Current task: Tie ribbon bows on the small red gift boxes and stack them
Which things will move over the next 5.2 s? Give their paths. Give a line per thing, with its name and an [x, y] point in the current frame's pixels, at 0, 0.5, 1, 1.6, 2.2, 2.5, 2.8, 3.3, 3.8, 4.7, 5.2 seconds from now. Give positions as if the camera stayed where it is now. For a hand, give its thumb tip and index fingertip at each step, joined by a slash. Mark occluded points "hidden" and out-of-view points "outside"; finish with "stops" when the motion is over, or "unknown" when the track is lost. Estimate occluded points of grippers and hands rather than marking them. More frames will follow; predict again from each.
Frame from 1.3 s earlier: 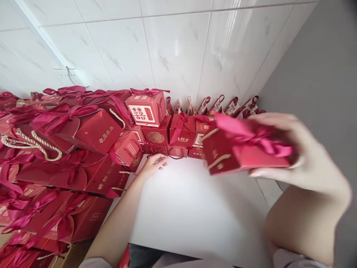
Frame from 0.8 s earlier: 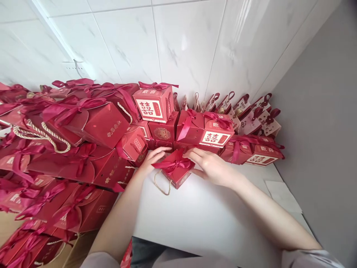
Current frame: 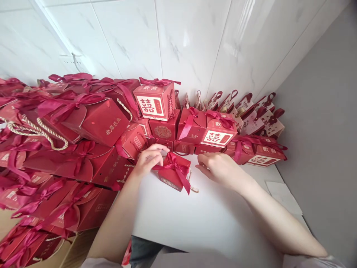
small red gift box with ribbon bow: [175, 171] [174, 171] [176, 172] [180, 171] [181, 171] [180, 171] [180, 170] [180, 170] [182, 171] stops
left hand: [163, 155]/[161, 165] [173, 167]/[176, 156] [177, 168]/[176, 169] [172, 165]/[176, 158] [170, 162]/[171, 163] [174, 161]/[175, 152] [170, 163]/[170, 167] [172, 158]/[173, 157] [173, 158]/[173, 160] [167, 166]/[171, 167] [173, 164]/[180, 154]
right hand: [199, 164]/[204, 169] [190, 173]/[189, 166] [190, 174]/[192, 171] [196, 163]/[191, 157] [193, 164]/[190, 164] [194, 166]/[190, 167] [196, 162]/[195, 161] [195, 173]/[202, 179] [199, 175]/[206, 182] [203, 167]/[206, 178] [197, 176]/[209, 184]

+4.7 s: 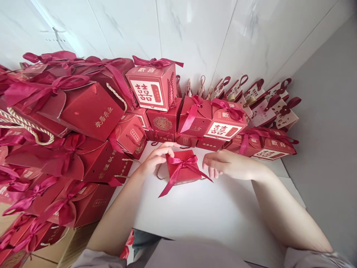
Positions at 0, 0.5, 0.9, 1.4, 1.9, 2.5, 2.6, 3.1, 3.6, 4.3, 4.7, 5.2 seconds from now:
small red gift box with ribbon bow: [184, 167] [184, 165] [184, 165] [185, 168] [187, 171] [188, 174] [187, 174] [187, 175] [187, 174] [186, 176] stops
left hand: [167, 162]/[172, 162] [174, 160]/[181, 149] [178, 155]/[178, 158] [171, 157]/[170, 164] [179, 162]/[168, 168] [180, 166]/[171, 174] [180, 167]/[169, 173] [180, 167]/[173, 175] [180, 167]/[175, 174] [183, 188]/[174, 175] [182, 188]/[173, 175] [182, 187]/[169, 176]
right hand: [206, 163]/[209, 173] [199, 173]/[212, 181] [200, 173]/[211, 183] [204, 171]/[214, 181] [214, 177]/[223, 179] [210, 183]/[218, 185] [211, 179]/[218, 185] [209, 166]/[205, 167] [197, 174]/[197, 171] [198, 180]/[195, 167] [197, 180]/[192, 168] [195, 180]/[197, 169]

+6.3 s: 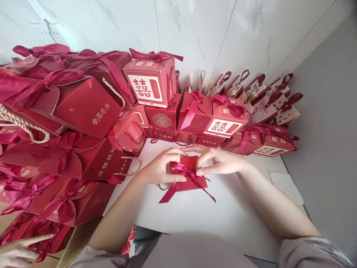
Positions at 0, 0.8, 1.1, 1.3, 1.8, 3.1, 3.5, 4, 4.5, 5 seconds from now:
left hand: [186, 181]/[176, 172] [186, 185]/[177, 175] [185, 185]/[175, 174] [186, 170]/[184, 164] [189, 172]/[188, 172] [181, 164]/[172, 171] [179, 166]/[171, 174] [177, 165]/[169, 173] [186, 167]/[170, 169] [179, 154]/[171, 164]
right hand: [199, 177]/[203, 178] [196, 168]/[201, 171] [196, 169]/[206, 171] [196, 168]/[202, 172] [195, 167]/[196, 171] [202, 173]/[202, 175] [197, 166]/[194, 172] [197, 166]/[197, 173] [196, 160]/[198, 170] [199, 147]/[195, 144]

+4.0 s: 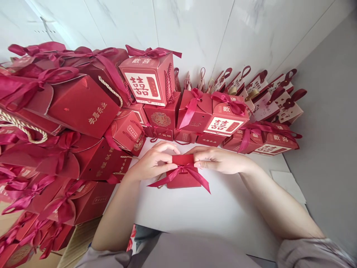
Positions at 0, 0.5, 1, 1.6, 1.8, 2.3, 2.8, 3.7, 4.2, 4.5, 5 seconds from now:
small red gift box with ribbon bow: [183, 171] [184, 169] [184, 166] [182, 165] [182, 164] [181, 165] [181, 164] [180, 166] [180, 167] [182, 170] [186, 176]
left hand: [176, 165]/[168, 172] [185, 166]/[169, 168] [178, 153]/[170, 163] [183, 161]/[167, 158] [182, 158]/[167, 158] [174, 146]/[178, 152] [169, 144]/[169, 157] [180, 153]/[165, 157] [183, 165]/[175, 157] [184, 171]/[182, 159] [192, 174]/[189, 171]
right hand: [196, 166]/[197, 172] [195, 159]/[197, 169] [198, 146]/[194, 143] [203, 168]/[203, 174] [205, 169]/[209, 180] [195, 192]/[196, 190] [168, 198]/[161, 181] [188, 193]/[183, 200] [195, 178]/[187, 176] [198, 170]/[193, 167] [193, 166]/[202, 167]

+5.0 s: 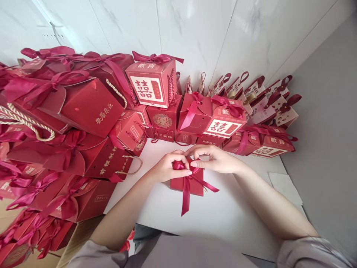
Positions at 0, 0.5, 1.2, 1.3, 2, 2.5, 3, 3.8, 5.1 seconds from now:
small red gift box with ribbon bow: [187, 176] [188, 175] [186, 167] [185, 167] [184, 170] [183, 170] [183, 171] stops
left hand: [192, 173]/[189, 171] [192, 173]/[188, 171] [187, 163]/[184, 162] [186, 159]/[184, 161] [182, 158]/[178, 156] [184, 193]/[183, 207] [171, 190]/[172, 199] [171, 185]/[174, 191] [182, 165]/[182, 166]
right hand: [193, 166]/[202, 167] [197, 160]/[192, 157] [194, 155]/[196, 155] [193, 150]/[195, 154] [189, 159]/[187, 156] [184, 156]/[181, 158] [185, 154]/[184, 163] [183, 159]/[179, 161] [186, 156]/[187, 163]

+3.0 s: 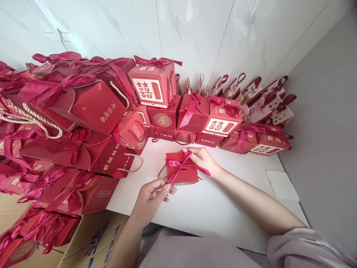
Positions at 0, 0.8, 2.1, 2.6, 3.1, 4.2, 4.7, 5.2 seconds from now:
small red gift box with ribbon bow: [182, 167] [179, 169] [181, 169] [182, 169] [183, 168] [181, 168] [180, 168] [184, 155]
left hand: [170, 185]/[171, 194] [171, 180]/[174, 187] [181, 162]/[181, 163] [181, 164]/[181, 165] [181, 161]/[181, 161] [169, 162]/[170, 150] [172, 186]/[176, 149] [181, 164]/[178, 137]
right hand: [184, 151]/[183, 161] [181, 156]/[178, 159] [185, 153]/[186, 160] [183, 154]/[184, 161] [187, 157]/[186, 152] [205, 157]/[202, 161] [201, 161]/[198, 163] [201, 166]/[200, 146]

